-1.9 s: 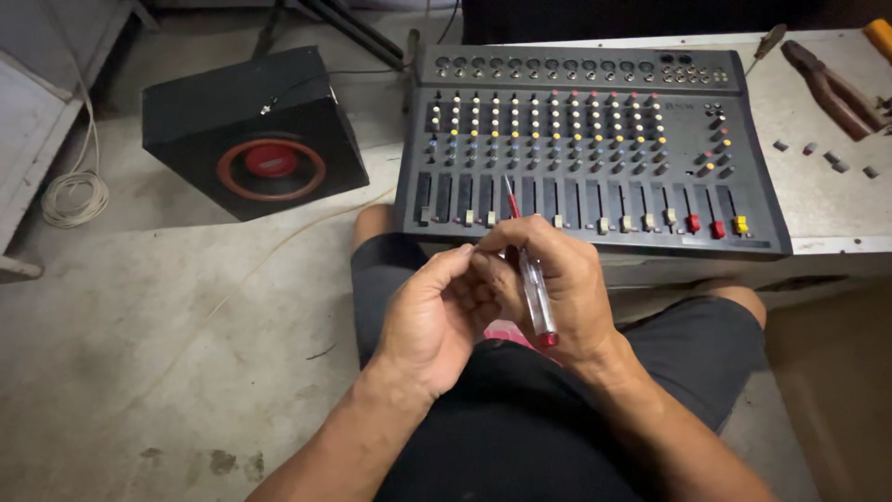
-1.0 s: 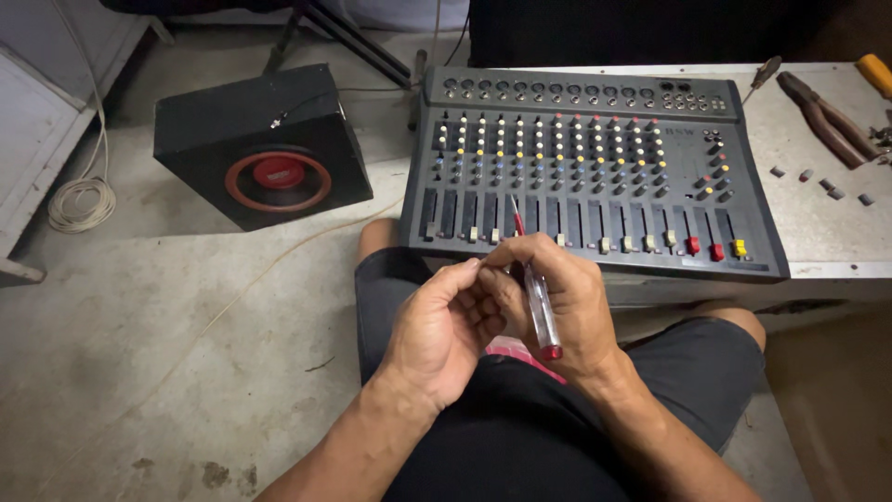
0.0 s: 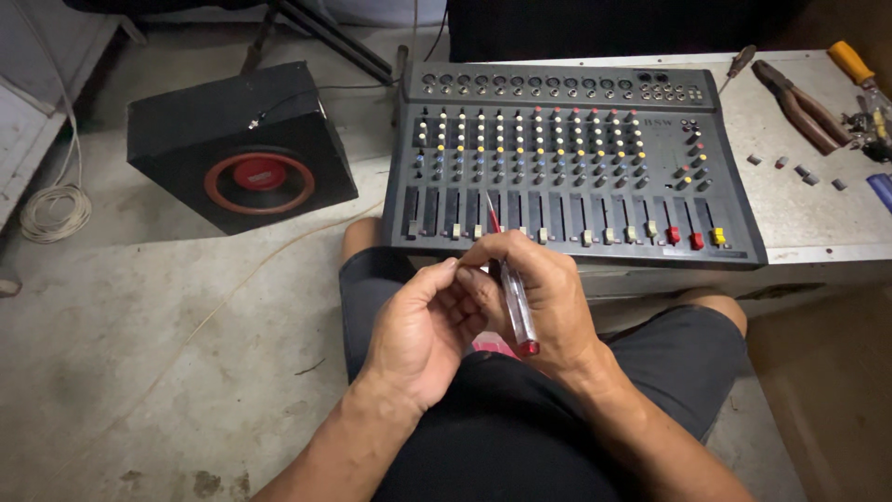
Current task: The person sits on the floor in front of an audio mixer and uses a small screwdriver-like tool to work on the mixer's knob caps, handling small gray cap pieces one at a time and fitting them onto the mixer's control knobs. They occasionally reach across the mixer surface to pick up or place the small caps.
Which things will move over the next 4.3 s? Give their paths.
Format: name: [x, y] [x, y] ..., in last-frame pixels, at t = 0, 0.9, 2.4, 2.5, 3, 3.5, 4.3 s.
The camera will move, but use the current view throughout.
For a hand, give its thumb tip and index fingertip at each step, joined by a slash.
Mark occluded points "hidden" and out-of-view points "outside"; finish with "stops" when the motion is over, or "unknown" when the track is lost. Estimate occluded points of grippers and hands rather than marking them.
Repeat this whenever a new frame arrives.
clear-handled screwdriver with red ends: [513, 290] [593, 290] [549, 260] [547, 274] [516, 295] [468, 287] [474, 270]
small gray and red knob cap: hidden [456, 226] [456, 225] [455, 231] [447, 248] [430, 253] [440, 229]
left hand: [444, 264]/[465, 271] [433, 216]/[440, 207] [444, 220]/[456, 212] [444, 228]/[454, 218] [438, 245]/[441, 235] [421, 253]/[429, 237] [428, 234]/[435, 226]
right hand: [467, 273]/[473, 258] [528, 247]/[539, 236] [492, 240]/[491, 239] [495, 247]/[495, 241] [477, 266]/[479, 255] [427, 265]/[448, 244] [448, 243]/[454, 225]

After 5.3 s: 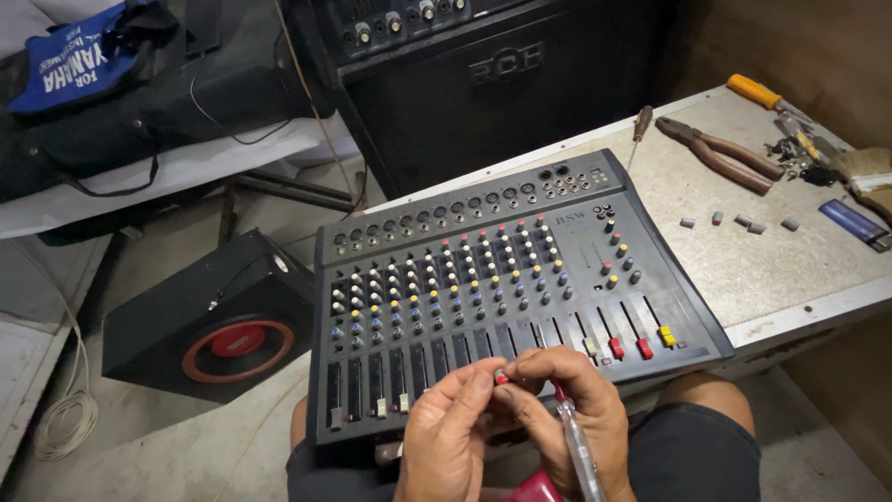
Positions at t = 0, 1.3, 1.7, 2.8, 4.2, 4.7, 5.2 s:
clear-handled screwdriver with red ends: [573, 430] [527, 450] [531, 446] [537, 445] [567, 384] [554, 368] [550, 356]
small gray and red knob cap: [500, 376] [458, 391] [462, 390] [462, 385] [488, 329] [478, 316] [477, 308]
left hand: [475, 379]/[499, 368] [441, 397]/[460, 379] [448, 397]/[456, 381] [448, 395]/[459, 378] [474, 335]/[478, 325] [463, 323]/[468, 315] [462, 313]/[468, 307]
right hand: [505, 397]/[523, 377] [472, 409]/[484, 391] [472, 408]/[485, 393] [481, 406]/[490, 392] [502, 339]/[515, 323] [494, 327]/[506, 311] [492, 320]/[503, 304]

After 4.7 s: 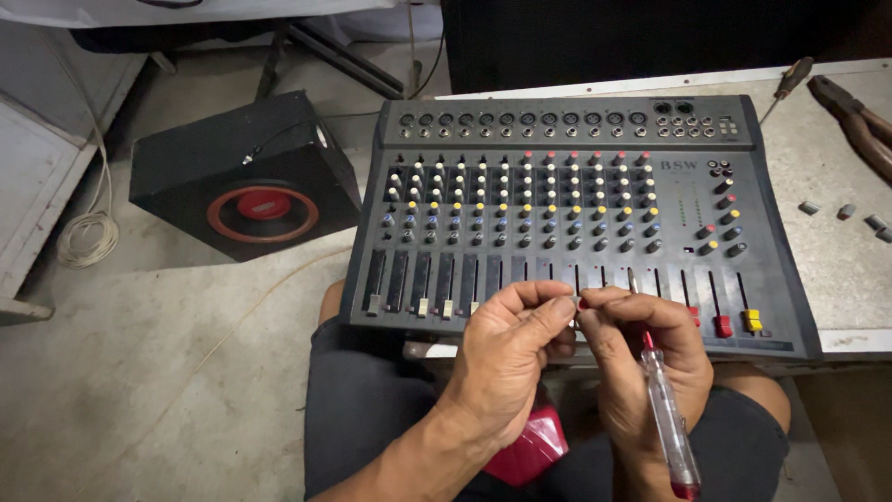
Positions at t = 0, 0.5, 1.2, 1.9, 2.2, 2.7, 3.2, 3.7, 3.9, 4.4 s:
clear-handled screwdriver with red ends: [661, 390] [657, 374] [655, 359] [659, 349] [663, 350] [649, 338] [645, 326] [632, 322] [625, 324] [616, 317]
small gray and red knob cap: [578, 301] [578, 291] [576, 278] [581, 270] [583, 273] [573, 265] [572, 256] [564, 252] [557, 251] [545, 245]
left hand: [562, 305]/[564, 295] [562, 293]/[565, 285] [556, 279]/[566, 275] [561, 270]/[566, 272] [562, 271]/[570, 277] [554, 257]/[566, 270] [552, 248]/[563, 257] [541, 244]/[554, 251] [537, 247]/[541, 246] [528, 249]/[533, 246]
right hand: [593, 319]/[617, 307] [590, 308]/[614, 297] [584, 293]/[609, 286] [590, 287]/[615, 273] [598, 284]/[615, 271] [582, 278]/[602, 261] [577, 270]/[601, 253] [567, 267]/[588, 252] [564, 266]/[581, 249] [551, 260]/[571, 243]

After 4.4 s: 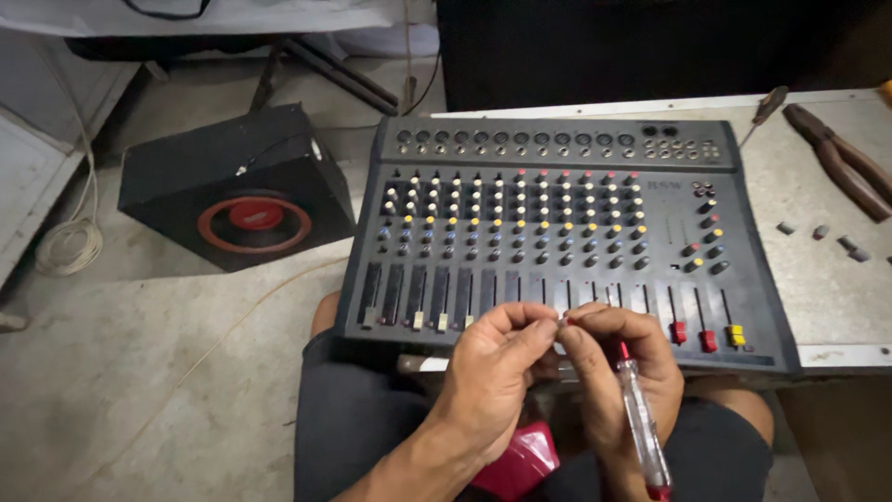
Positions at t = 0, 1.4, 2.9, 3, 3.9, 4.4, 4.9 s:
clear-handled screwdriver with red ends: [634, 400] [632, 489] [613, 424] [648, 426] [642, 430] [643, 432] [632, 441]
small gray and red knob cap: [562, 321] [492, 385] [489, 343] [481, 337] [483, 331] [490, 334] [497, 343]
left hand: [545, 325]/[549, 319] [467, 380]/[485, 372] [468, 340]/[486, 331] [457, 332]/[475, 328] [454, 324]/[483, 324] [463, 329]/[490, 323] [472, 336]/[494, 329]
right hand: [567, 336]/[588, 321] [533, 441]/[534, 420] [527, 389]/[539, 372] [561, 395]/[569, 389] [546, 377]/[563, 355] [543, 381]/[557, 367] [525, 387]/[540, 375]

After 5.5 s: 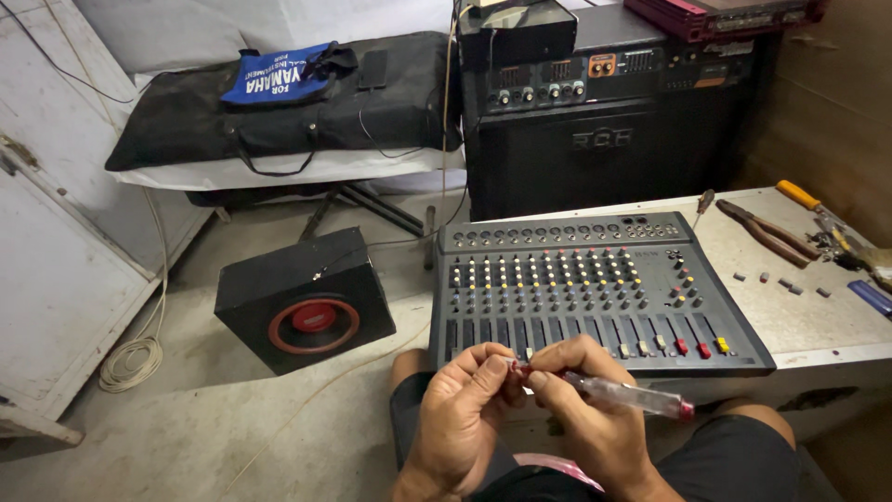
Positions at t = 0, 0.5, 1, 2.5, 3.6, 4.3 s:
clear-handled screwdriver with red ends: [606, 389] [625, 362] [633, 389] [604, 396] [618, 388] [610, 393]
left hand: [495, 360]/[509, 360] [480, 348]/[500, 355] [481, 352]/[501, 367] [488, 356]/[505, 365] [489, 341]/[504, 362] [491, 344]/[507, 362]
right hand: [538, 380]/[536, 372] [575, 357]/[572, 353] [565, 375]/[565, 371] [539, 381]/[536, 373] [556, 373]/[556, 366] [545, 375]/[548, 367]

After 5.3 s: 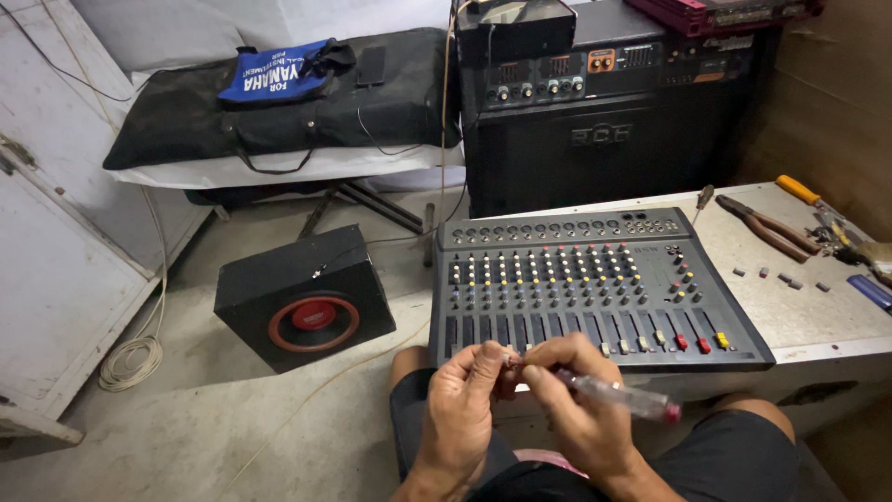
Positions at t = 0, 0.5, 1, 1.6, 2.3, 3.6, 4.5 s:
clear-handled screwdriver with red ends: [598, 388] [590, 359] [604, 348] [603, 367] [598, 374] [593, 350] [593, 352]
small gray and red knob cap: [506, 358] [501, 359] [487, 345] [495, 349] [502, 348] [511, 341] [509, 332]
left hand: [490, 349]/[515, 365] [483, 342]/[505, 368] [465, 326]/[491, 356] [469, 332]/[495, 356] [478, 339]/[500, 355] [493, 335]/[512, 347] [492, 325]/[511, 332]
right hand: [532, 372]/[534, 366] [541, 355]/[538, 358] [555, 344]/[543, 336] [538, 359]/[540, 351] [532, 359]/[533, 355] [530, 345]/[530, 346] [534, 340]/[534, 337]

